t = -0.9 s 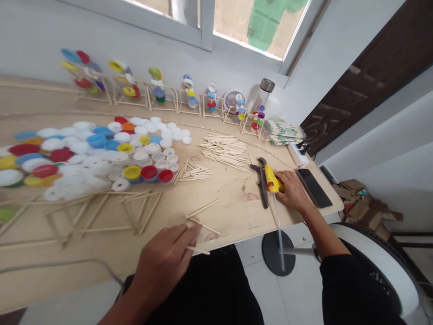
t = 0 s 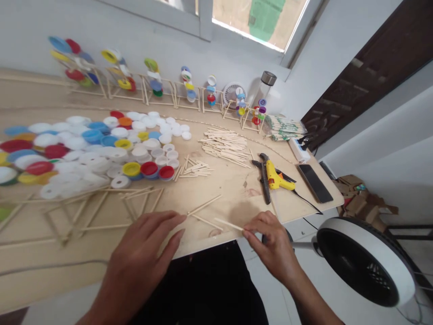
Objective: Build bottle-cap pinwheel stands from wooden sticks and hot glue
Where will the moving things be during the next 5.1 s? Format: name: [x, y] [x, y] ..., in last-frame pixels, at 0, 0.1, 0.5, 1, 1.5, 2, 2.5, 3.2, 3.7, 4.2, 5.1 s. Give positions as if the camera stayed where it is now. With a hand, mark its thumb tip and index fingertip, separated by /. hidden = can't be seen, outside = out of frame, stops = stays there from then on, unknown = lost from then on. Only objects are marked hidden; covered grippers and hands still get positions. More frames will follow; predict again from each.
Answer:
glued wooden stick triangle frame: [204, 213] [206, 212] [211, 211] [214, 213] [210, 210] stops
single wooden stick: [229, 224] [234, 220] [245, 215] [251, 219] [218, 221] [208, 227] [207, 226] [210, 226] stops
left hand: [180, 234]/[186, 221] [187, 224]/[191, 219] [204, 203]/[203, 208] [216, 200]/[211, 207] [180, 232]/[186, 224] [184, 240]/[188, 236] [186, 238]/[190, 237] stops
right hand: [243, 232]/[241, 238] [249, 230]/[246, 234] [256, 228]/[253, 234] [261, 232]/[258, 237] [238, 221]/[233, 222] [228, 220]/[225, 226] [226, 220]/[224, 226] [231, 219]/[228, 220] [235, 220]/[233, 223] [233, 223]/[227, 219] [232, 224]/[224, 219]

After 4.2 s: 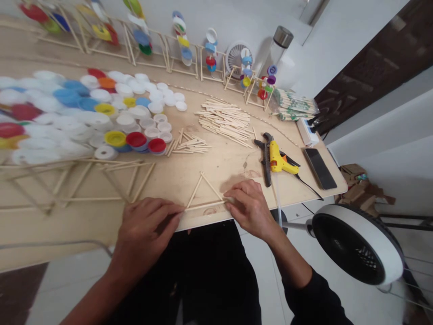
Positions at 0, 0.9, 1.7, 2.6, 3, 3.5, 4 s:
glued wooden stick triangle frame: [203, 191] [202, 190] [203, 190] [216, 192] stops
single wooden stick: [205, 205] [205, 204] [206, 202] [215, 198] stops
left hand: [180, 215]/[183, 214] [180, 214]/[183, 214] [180, 213]/[182, 213] [217, 186]/[215, 193] stops
right hand: [229, 204]/[223, 199] [228, 205]/[220, 199] [228, 201]/[222, 194] [230, 195]/[228, 200] stops

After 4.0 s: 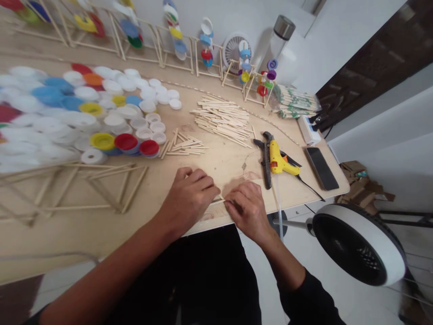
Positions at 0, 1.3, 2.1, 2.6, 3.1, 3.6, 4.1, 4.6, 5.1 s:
glued wooden stick triangle frame: [218, 197] [202, 190] stops
single wooden stick: [214, 202] [202, 204] stops
left hand: [217, 190]/[216, 198] [175, 215]/[177, 214] [176, 213]/[179, 215] [176, 213]/[179, 216] [177, 213]/[180, 216] [175, 216]/[179, 213] [172, 218]/[178, 211] [170, 220]/[178, 210] [172, 223]/[183, 210]
right hand: [228, 200]/[226, 205] [229, 200]/[227, 205] [229, 200]/[226, 205] [230, 200]/[227, 206] [230, 199]/[227, 206] [230, 201]/[226, 205] [231, 201]/[226, 204] [235, 204]/[227, 198] [230, 210]/[219, 200]

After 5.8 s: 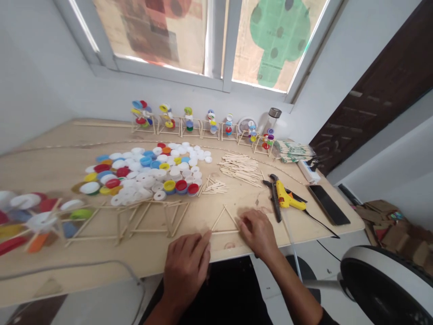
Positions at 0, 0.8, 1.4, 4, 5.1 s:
glued wooden stick triangle frame: [225, 221] [221, 219] [218, 228] [214, 216] [214, 216]
single wooden stick: [225, 232] [218, 227] [212, 233] [206, 218] [206, 218]
left hand: [204, 245]/[211, 235] [191, 257]/[200, 248] [195, 254]/[202, 247] unknown
right hand: [241, 222]/[241, 224] [232, 220]/[232, 216] [237, 219]/[228, 213] [238, 178]/[238, 181] [232, 197]/[233, 192]

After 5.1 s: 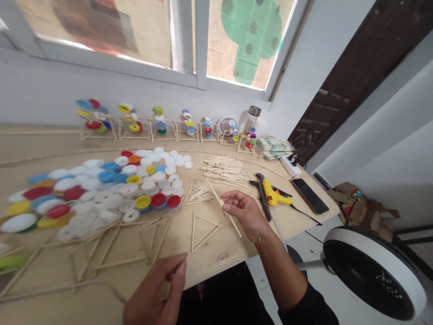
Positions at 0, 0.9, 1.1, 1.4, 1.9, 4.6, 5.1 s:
pair of wooden sticks: [223, 208] [214, 269] [213, 278] [213, 281] [208, 278] hidden [226, 292]
right hand: [222, 206]/[222, 199] [206, 254]/[207, 245] [206, 253]/[209, 249] [214, 242]/[212, 254] [212, 252]/[207, 262] [241, 265]/[245, 280] [231, 261]/[234, 278]

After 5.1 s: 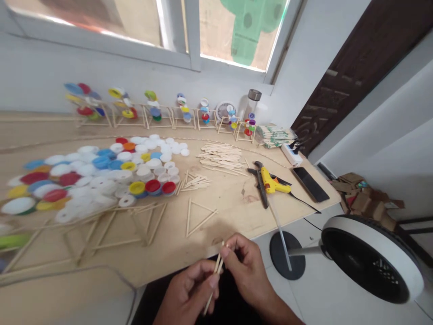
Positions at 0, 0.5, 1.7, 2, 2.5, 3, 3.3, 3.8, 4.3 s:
pair of wooden sticks: [215, 275] [199, 261] [196, 260] [197, 260] [201, 256] [180, 224] [189, 211] [205, 208] [203, 214]
right hand: [221, 247]/[225, 262] [202, 242]/[202, 246] [193, 240]/[197, 247] [195, 238]/[197, 244] [211, 223]/[207, 242] [233, 221]/[227, 218] [243, 224]/[236, 224] [283, 202]/[278, 196] [278, 190]/[272, 179]

